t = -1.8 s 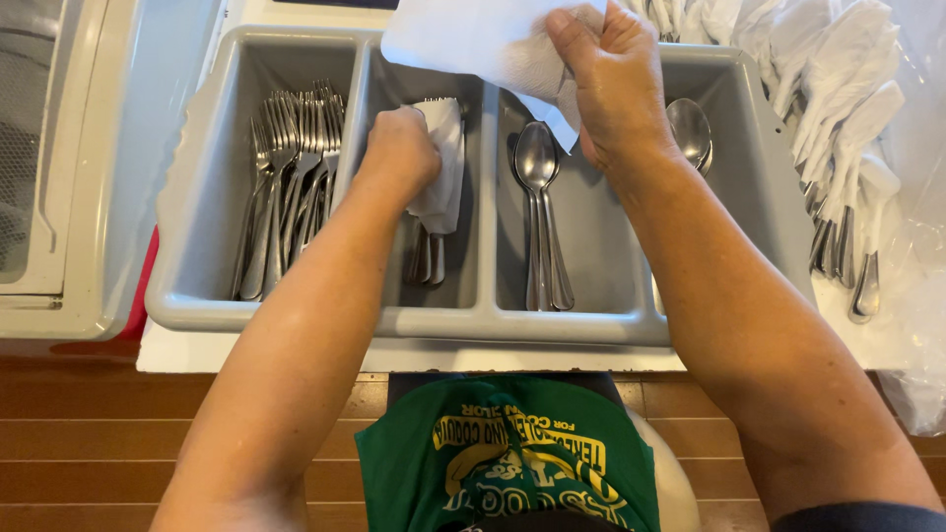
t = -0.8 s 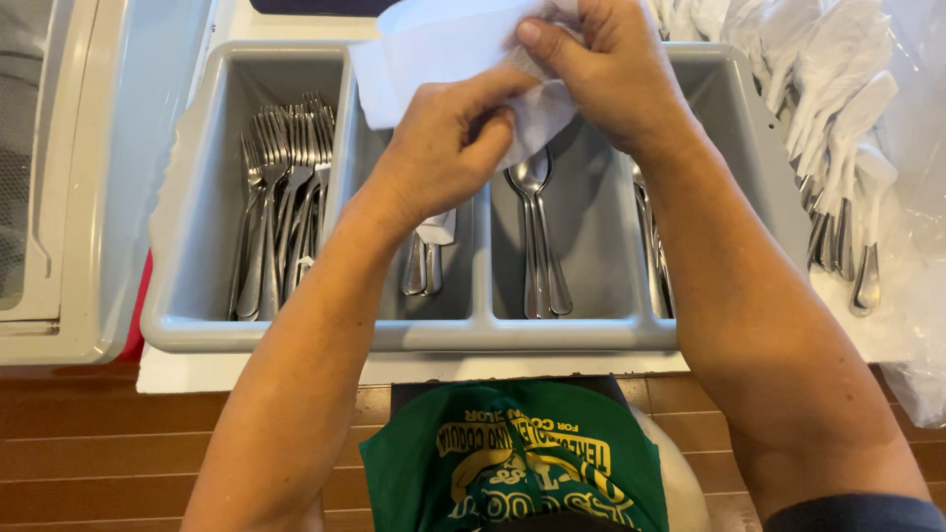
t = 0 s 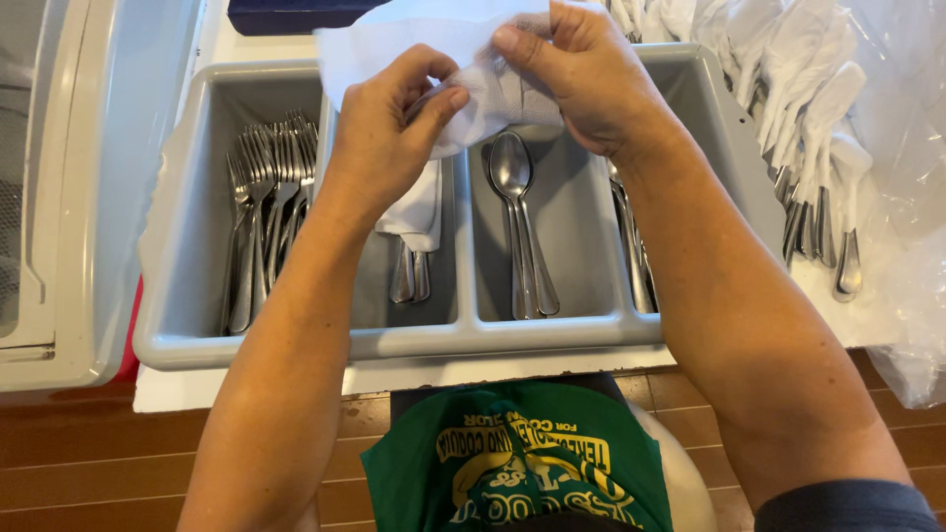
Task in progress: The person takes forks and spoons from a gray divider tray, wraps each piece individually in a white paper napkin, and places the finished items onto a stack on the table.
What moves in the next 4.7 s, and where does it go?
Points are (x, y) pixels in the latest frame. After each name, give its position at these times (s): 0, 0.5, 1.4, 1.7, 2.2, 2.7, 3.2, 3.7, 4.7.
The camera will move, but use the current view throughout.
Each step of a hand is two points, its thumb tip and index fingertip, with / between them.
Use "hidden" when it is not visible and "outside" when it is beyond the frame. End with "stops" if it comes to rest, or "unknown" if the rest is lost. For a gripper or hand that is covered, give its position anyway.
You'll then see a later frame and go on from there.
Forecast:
white paper napkin: (451, 59) (454, 62) (480, 46) (460, 85) (447, 90) (441, 84) (446, 86) (421, 104) (432, 72)
left hand: (465, 98)/(460, 84) (461, 91)/(456, 93) (398, 49)/(350, 32) (477, 126)/outside (440, 85)/(435, 51) (430, 75)/(426, 56) (413, 78)/(415, 62) (432, 90)/(436, 78) (449, 75)/(450, 59)
right hand: (506, 41)/(489, 40) (492, 66)/(484, 50) outside (492, 108)/(475, 90) (491, 124)/(477, 88) (504, 121)/(495, 71) (526, 70)/(524, 54) (475, 108)/(476, 63) (532, 223)/(534, 213)

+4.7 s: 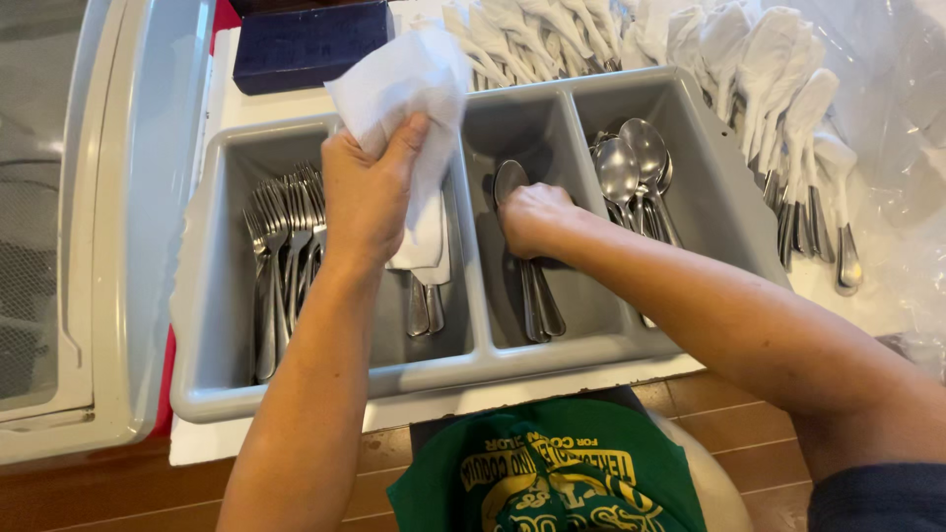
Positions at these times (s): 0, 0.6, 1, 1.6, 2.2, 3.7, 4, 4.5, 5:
white paper napkin: (411, 118) (419, 134) (389, 146) (372, 161) (541, 241) (572, 164) (574, 150) (570, 266) (561, 255)
metal spoon: (525, 244) (518, 200) (458, 139) (432, 171) (594, 315) (610, 183) (605, 173) (599, 166) (593, 160)
metal fork with paper scrap: hidden hidden hidden hidden (315, 290) (315, 290) (293, 264) (113, 137) (264, 106)
left hand: (426, 120)/(427, 105) (414, 131)/(419, 121) (376, 112)/(391, 105) (375, 125)/(380, 114) (549, 225)/(562, 215) (597, 215)/(593, 198) (603, 212)/(601, 196) (561, 168)/(559, 162) (556, 166)/(549, 156)
right hand: (525, 245)/(527, 235) (516, 185)/(530, 194) (484, 175)/(430, 119) (435, 196)/(421, 151) (431, 42)/(420, 42) (335, 198)/(333, 169) (266, 197)/(273, 190) (132, 59)/(148, 84) outside

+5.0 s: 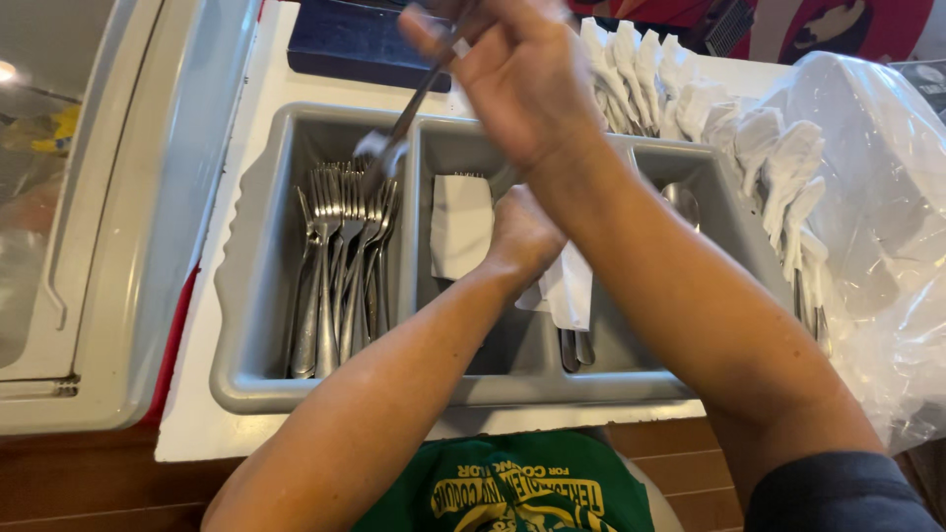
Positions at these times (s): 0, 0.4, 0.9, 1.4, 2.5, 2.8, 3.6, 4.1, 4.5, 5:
white paper napkin: (566, 284) (564, 189) (557, 185) (555, 185) (551, 236) (540, 226) (520, 205) (516, 195) stops
metal spoon: (602, 206) (596, 201) (591, 205) (663, 253) (610, 239) (577, 215) (571, 201) (566, 193) (571, 209) hidden
metal fork with paper scrap: (418, 92) (405, 158) (365, 252) hidden hidden hidden hidden hidden hidden hidden
metal fork: hidden hidden hidden hidden hidden (624, 207) (602, 206) (583, 200) (583, 207) (646, 132)
left hand: (580, 204)/(569, 194) (568, 215)/(560, 185) (571, 207)/(562, 178) (570, 228)/(565, 202) (552, 193)/(552, 190) (538, 184)/(541, 188) (527, 167)/(529, 165) (522, 160)/(524, 159) (535, 165)/(538, 161) (535, 172)/(537, 176)
right hand: outside (411, 86)/(408, 86) (361, 187)/(342, 184) (365, 188)/(368, 185) (535, 0)/(557, 65) (588, 184)/(579, 171) (569, 208)/(571, 157) (580, 202)/(570, 185) (581, 205)/(572, 220) (642, 132)/(629, 140)

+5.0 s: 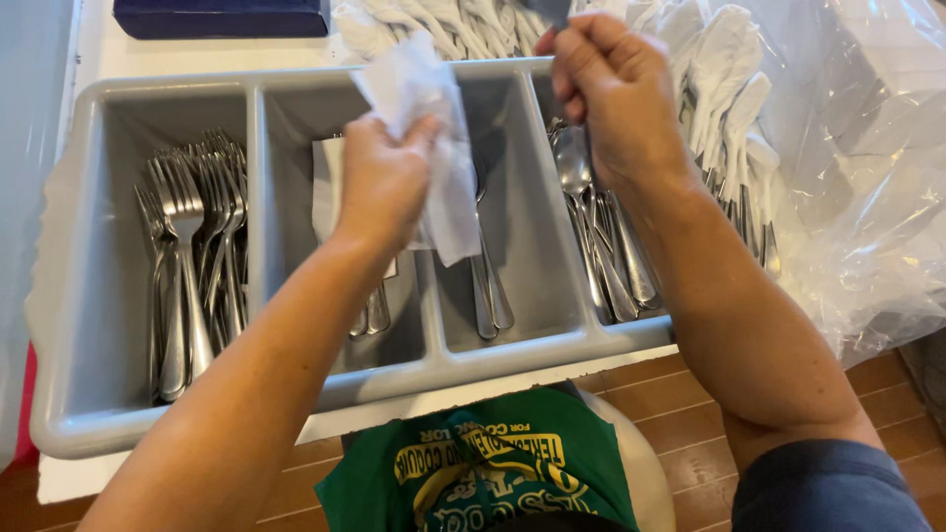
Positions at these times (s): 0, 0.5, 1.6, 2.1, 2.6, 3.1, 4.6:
white paper napkin: (432, 140) (495, 181) (389, 211) (407, 213) (386, 204) (386, 210) (451, 111)
metal fork: (569, 37) hidden (480, 195) (484, 205) (485, 198) (481, 191) hidden
left hand: (442, 113)/(451, 116) (438, 152)/(440, 146) (358, 152)/(356, 142) (398, 186)/(368, 131) (383, 229)/(392, 219) (355, 198)/(375, 175) (369, 52)/(392, 56)
right hand: (564, 38)/(549, 52) (612, 19)/(611, 44) (470, 203)/(431, 168) (458, 204)/(395, 154) (462, 203)/(395, 163) (463, 197)/(390, 169) (517, 85)/(517, 75)

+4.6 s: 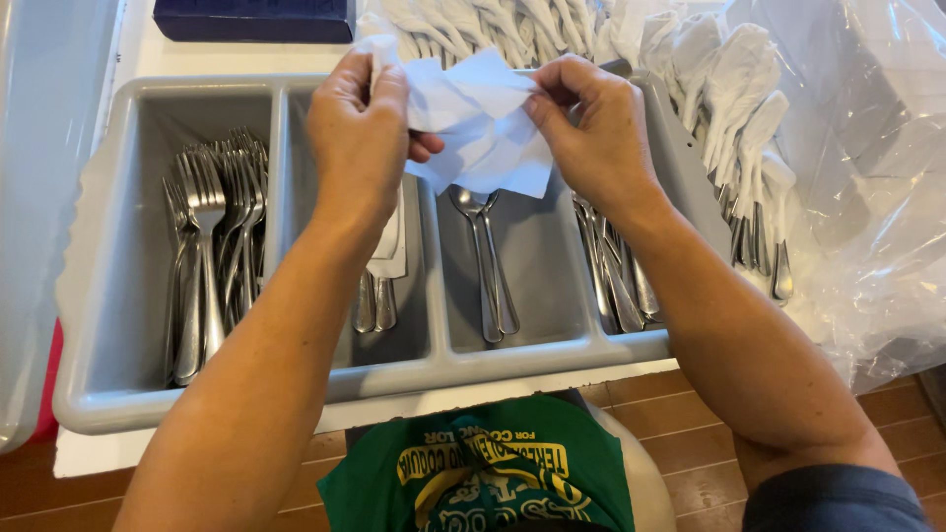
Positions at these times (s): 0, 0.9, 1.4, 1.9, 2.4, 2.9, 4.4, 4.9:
white paper napkin: (466, 121) (422, 71) (468, 66) (457, 96) (482, 115) (480, 123) (468, 130) (453, 108)
metal spoon: hidden (477, 19) (527, 33) (533, 74) (558, 83) (573, 94) (549, 89) (532, 63)
metal fork: hidden (483, 15) (533, 29) (541, 72) (566, 80) (582, 91) (557, 86) (540, 60)
left hand: (392, 65)/(413, 69) (346, 51)/(365, 54) (388, 67)/(406, 72) (397, 81)/(413, 84) (399, 113)/(417, 122) (410, 117)/(426, 133) (393, 126)/(417, 122) (370, 112)/(391, 115)
right hand: (528, 98)/(529, 89) (542, 82)/(530, 94) (548, 68)/(523, 64) (505, 131)/(500, 103) (607, 137)/(611, 129) (575, 147)/(576, 126) (501, 160)/(505, 149) (492, 180)/(469, 198)

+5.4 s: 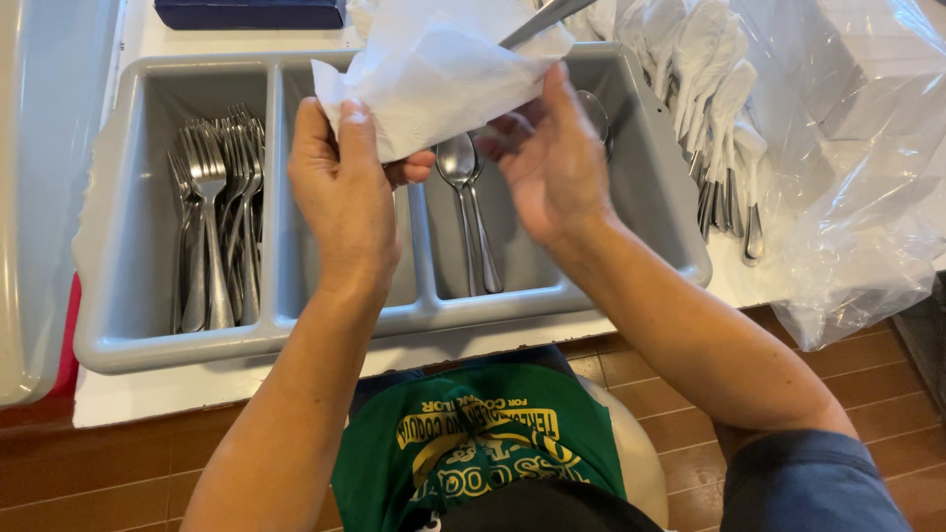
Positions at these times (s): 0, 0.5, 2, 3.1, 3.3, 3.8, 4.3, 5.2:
white paper napkin: (436, 81) (483, 116) (531, 133) (464, 130) (455, 121) (450, 115) (451, 127) (509, 108)
metal spoon: (517, 37) (577, 72) (630, 94) (496, 214) (481, 207) (480, 202) (470, 211) (477, 206)
metal fork: (525, 33) (583, 70) (644, 99) (491, 229) (473, 222) (473, 209) stops
left hand: (352, 101)/(371, 112) (405, 139)/(421, 137) (465, 182)/(473, 160) (430, 51)/outside (418, 42)/(417, 13) (424, 39)/outside (433, 47)/outside (496, 88)/(471, 101)
right hand: (561, 70)/(512, 66) (468, 139)/(462, 134) (504, 155)/(501, 126) (483, 108)/(494, 78) (484, 105)/(498, 86) (512, 56)/(497, 68) (498, 153)/(498, 156) (516, 49)/(499, 8)

